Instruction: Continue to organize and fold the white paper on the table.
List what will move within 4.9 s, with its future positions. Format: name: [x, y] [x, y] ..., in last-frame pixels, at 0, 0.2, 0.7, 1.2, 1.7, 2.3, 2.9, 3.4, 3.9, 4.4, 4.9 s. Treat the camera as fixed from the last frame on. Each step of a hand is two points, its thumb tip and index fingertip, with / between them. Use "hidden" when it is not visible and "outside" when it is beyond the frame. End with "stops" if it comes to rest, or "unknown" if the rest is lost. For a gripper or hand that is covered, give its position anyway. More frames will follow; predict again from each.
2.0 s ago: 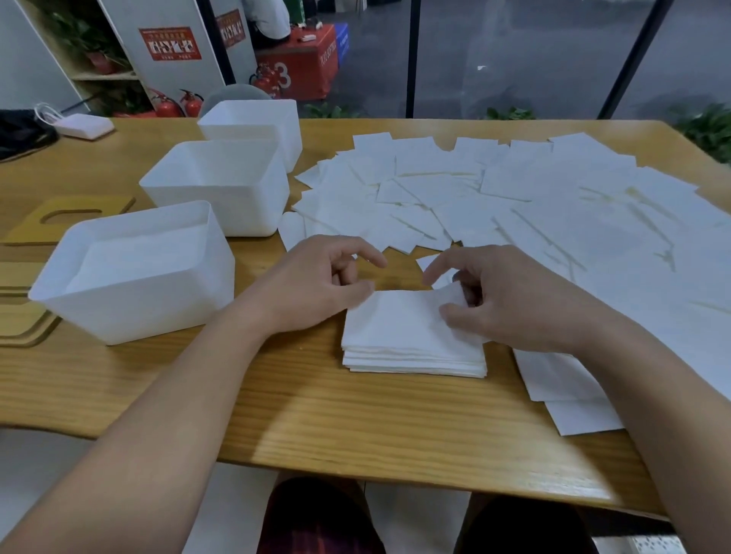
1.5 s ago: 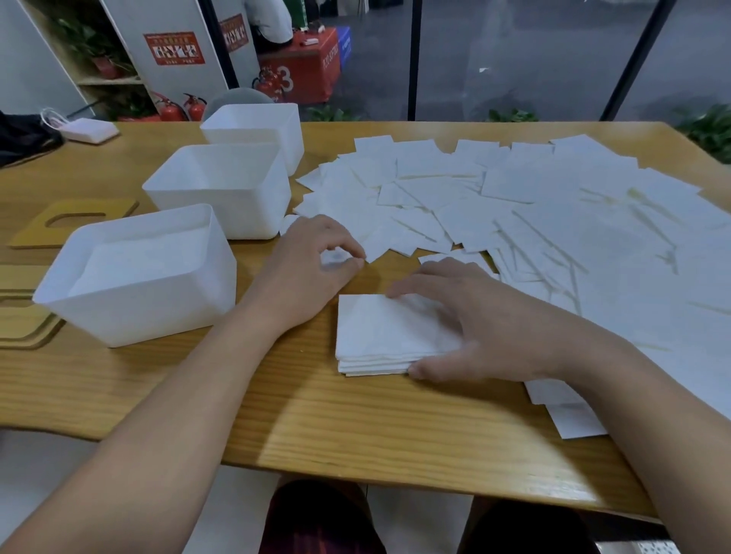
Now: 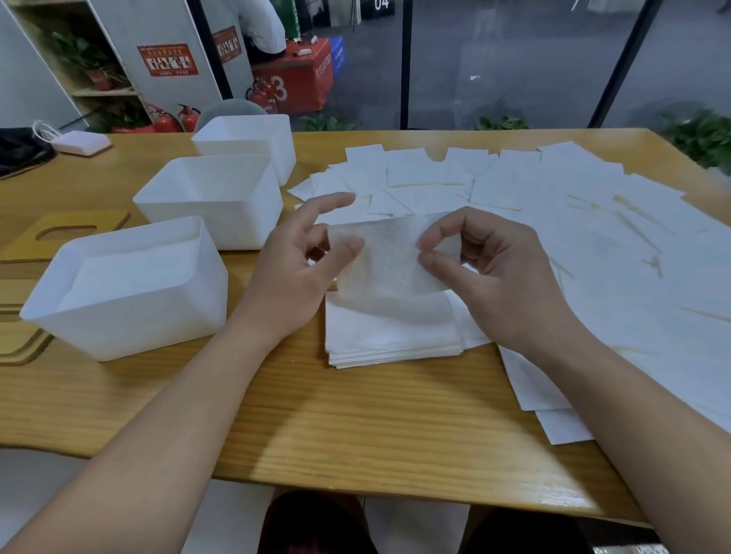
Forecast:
white tissue sheet: [392, 256] [388, 273] [382, 312] [382, 312] hidden hidden hidden hidden hidden hidden hidden
white tissue sheet: hidden hidden hidden [333, 233] [363, 238] [399, 249] [386, 301] [385, 312] [385, 312] hidden hidden
white tissue sheet: hidden hidden hidden hidden hidden hidden hidden [321, 259] [318, 247] [386, 240] [391, 265]
left hand: [358, 235]/[351, 197] [351, 243]/[354, 209] [342, 265]/[350, 262] [344, 261]/[350, 249] [373, 283]/[401, 274] [370, 258]/[358, 197] [344, 280]/[364, 232] [346, 275]/[336, 265] [337, 246]/[341, 250] [368, 267]/[382, 257] [362, 246]/[367, 232]
right hand: [430, 259]/[430, 253] [434, 249]/[433, 251] [421, 292]/[432, 276] [412, 305]/[421, 304] [416, 258]/[418, 212] [442, 259]/[432, 242] [432, 274]/[428, 265] [422, 283]/[429, 279] [404, 291]/[397, 246] [403, 278]/[400, 238] [432, 255]/[429, 247]

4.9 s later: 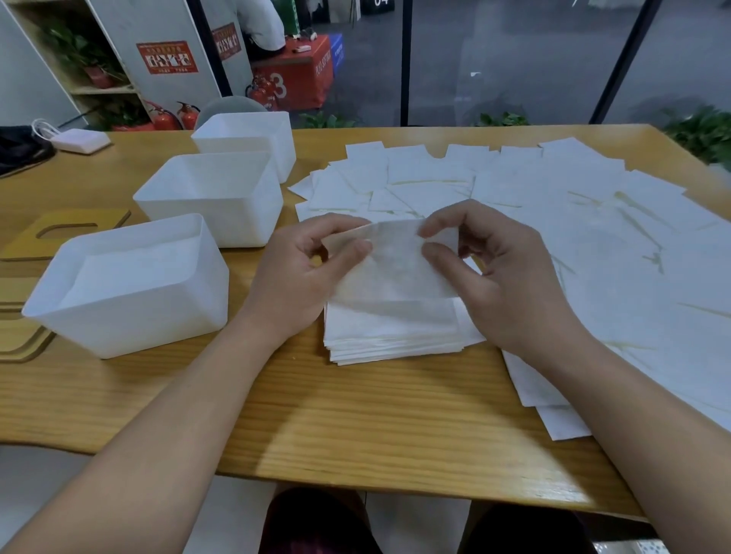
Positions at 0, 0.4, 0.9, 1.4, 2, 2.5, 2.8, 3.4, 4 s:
thick stack of white tissues: [391, 327] [391, 327] [393, 320] [388, 331] [378, 323] [355, 310] [360, 318] [339, 319] [344, 321]
white tissue sheet: [392, 262] [388, 302] hidden hidden hidden hidden hidden hidden hidden
left hand: [363, 243]/[368, 229] [363, 275]/[375, 237] [384, 308]/[381, 278] [383, 338]/[376, 291] [371, 308]/[347, 259] [337, 324]/[301, 237] [338, 322]/[292, 238] [319, 317]/[282, 239] [333, 316]/[293, 230]
right hand: [433, 251]/[429, 243] [420, 281]/[424, 277] [406, 304]/[411, 260] [399, 329]/[408, 301] [403, 307]/[397, 264] [393, 316]/[396, 251] [393, 311]/[403, 244] [401, 256]/[393, 244] [410, 243]/[381, 244]

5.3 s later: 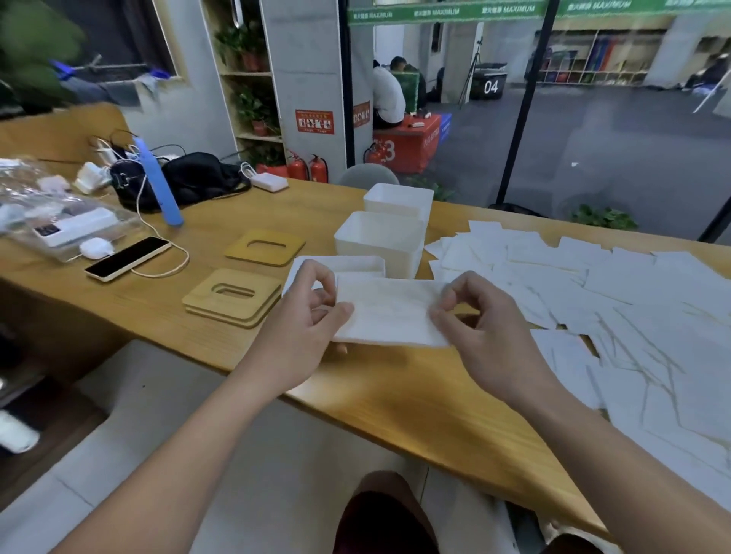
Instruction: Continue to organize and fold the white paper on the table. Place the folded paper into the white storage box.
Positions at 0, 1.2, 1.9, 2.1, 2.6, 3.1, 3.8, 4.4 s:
thick stack of white tissues: [391, 310] [341, 282] stops
thin stack of white tissues: hidden hidden [573, 377] [571, 366] [540, 344] [511, 347] stops
white tissue sheet: hidden hidden hidden hidden hidden hidden [472, 279] [520, 315]
left hand: [350, 302]/[332, 293] [324, 272]/[319, 278] [511, 325]/[507, 330] [519, 335]/[518, 338] [510, 342]/[531, 333] [453, 341]/[476, 337] [465, 286]/[463, 297] [498, 292]/[503, 277]
right hand: [439, 308]/[450, 309] [356, 280]/[362, 266] [539, 342]/[541, 335] [546, 364]/[560, 355] [542, 368]/[540, 369] [533, 364]/[533, 363] [518, 329]/[518, 329] [531, 308]/[529, 305]

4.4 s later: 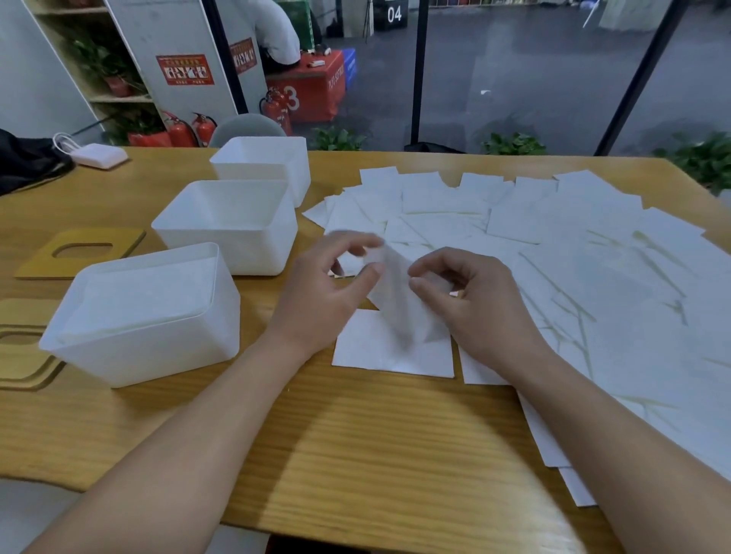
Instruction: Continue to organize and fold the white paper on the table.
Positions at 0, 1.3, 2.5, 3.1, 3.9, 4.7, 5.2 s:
white tissue sheet: [402, 295] [390, 340] [390, 340] hidden hidden hidden hidden
white tissue sheet: hidden [361, 257] [390, 277] [395, 307] [393, 342] [393, 342] hidden
white tissue sheet: hidden hidden hidden hidden [378, 265] [402, 287] [405, 296]
left hand: [375, 266]/[379, 245] [338, 267]/[349, 268] [366, 282]/[365, 264] [363, 283]/[389, 255] [363, 293]/[367, 291] [366, 292]/[374, 285] [381, 271]/[386, 244]
right hand: [417, 282]/[414, 278] [412, 327]/[413, 319] [414, 296]/[420, 276] [431, 286]/[426, 267] [423, 314]/[427, 301] [441, 253]/[433, 255] [433, 283]/[425, 266]

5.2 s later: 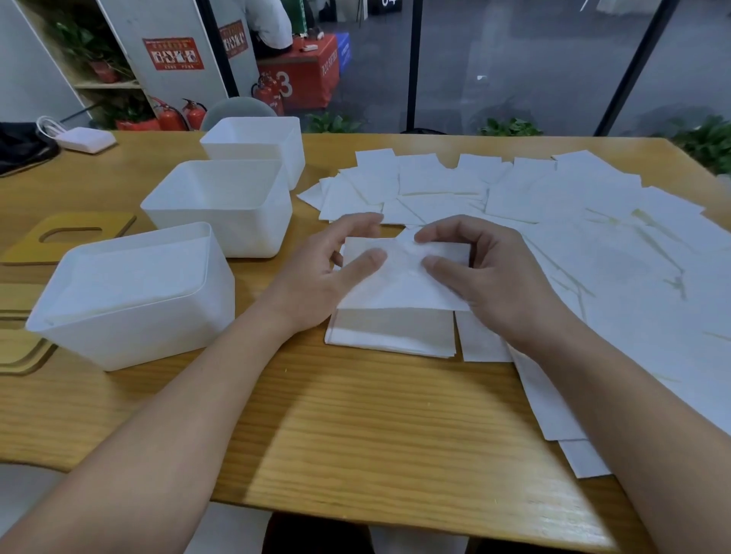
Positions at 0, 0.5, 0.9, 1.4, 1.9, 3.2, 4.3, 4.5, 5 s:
white tissue sheet: [403, 274] [394, 319] [394, 319] [394, 319] [394, 319] hidden hidden hidden hidden
white tissue sheet: hidden [389, 262] [389, 262] [391, 261] [409, 255] [392, 316] [390, 317] hidden hidden
white tissue sheet: hidden hidden hidden hidden hidden [399, 260] [401, 259] [393, 287] hidden
left hand: [378, 248]/[383, 221] [369, 279]/[375, 264] [358, 268]/[361, 263] [350, 246]/[354, 252] [376, 271]/[379, 270] [376, 274]/[373, 278] [364, 244]/[349, 223] [370, 256]/[364, 227] [387, 309]/[382, 273]
right hand: [432, 260]/[424, 243] [420, 294]/[426, 282] [416, 294]/[422, 283] [420, 280]/[424, 259] [441, 253]/[442, 246] [422, 302]/[434, 282] [437, 248]/[436, 228] [431, 279]/[423, 257] [415, 318]/[420, 284]

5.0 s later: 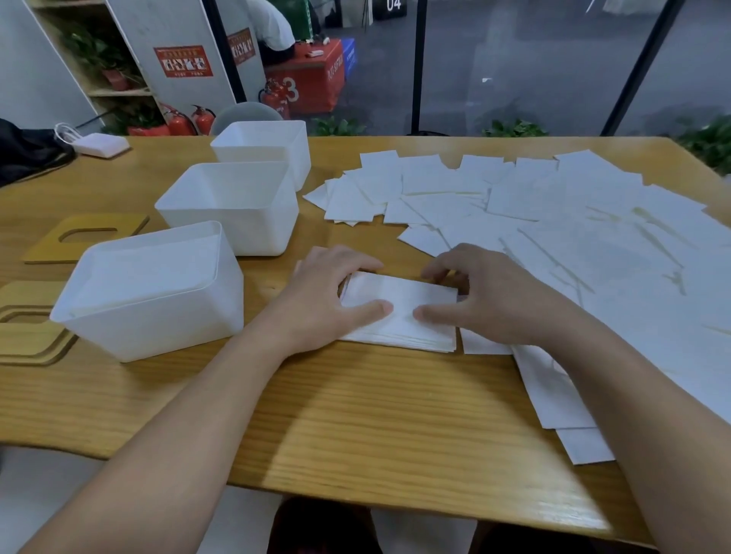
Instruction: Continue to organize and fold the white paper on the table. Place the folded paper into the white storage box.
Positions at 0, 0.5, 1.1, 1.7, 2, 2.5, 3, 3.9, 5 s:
thin stack of white tissues: [400, 312] [395, 290] [390, 253] [385, 270] [382, 280] [368, 301] [70, 328] [70, 278] [96, 250]
empty white storage box: [230, 207] [230, 207] [230, 207] [230, 207] [230, 207] [230, 207] [230, 207] [230, 207] [296, 231]
white storage box with tissues: [153, 292] [153, 292] [153, 292] [153, 292] [153, 292] [153, 292] [153, 292] [153, 292] [146, 278]
left hand: [390, 304]/[385, 269] [389, 282]/[369, 232] [374, 273]/[352, 201] [363, 275]/[348, 213] [356, 276]/[337, 208] [337, 273]/[335, 255] [104, 274]/[70, 265] [110, 271]/[135, 262] [146, 282]/[162, 267]
right hand: [417, 312]/[422, 280] [414, 296]/[431, 292] [407, 252]/[414, 230] [400, 260]/[414, 229] [398, 263]/[415, 223] [420, 285]/[420, 268] [263, 274]/[276, 268] [187, 254]/[180, 252] [323, 235]/[317, 241]

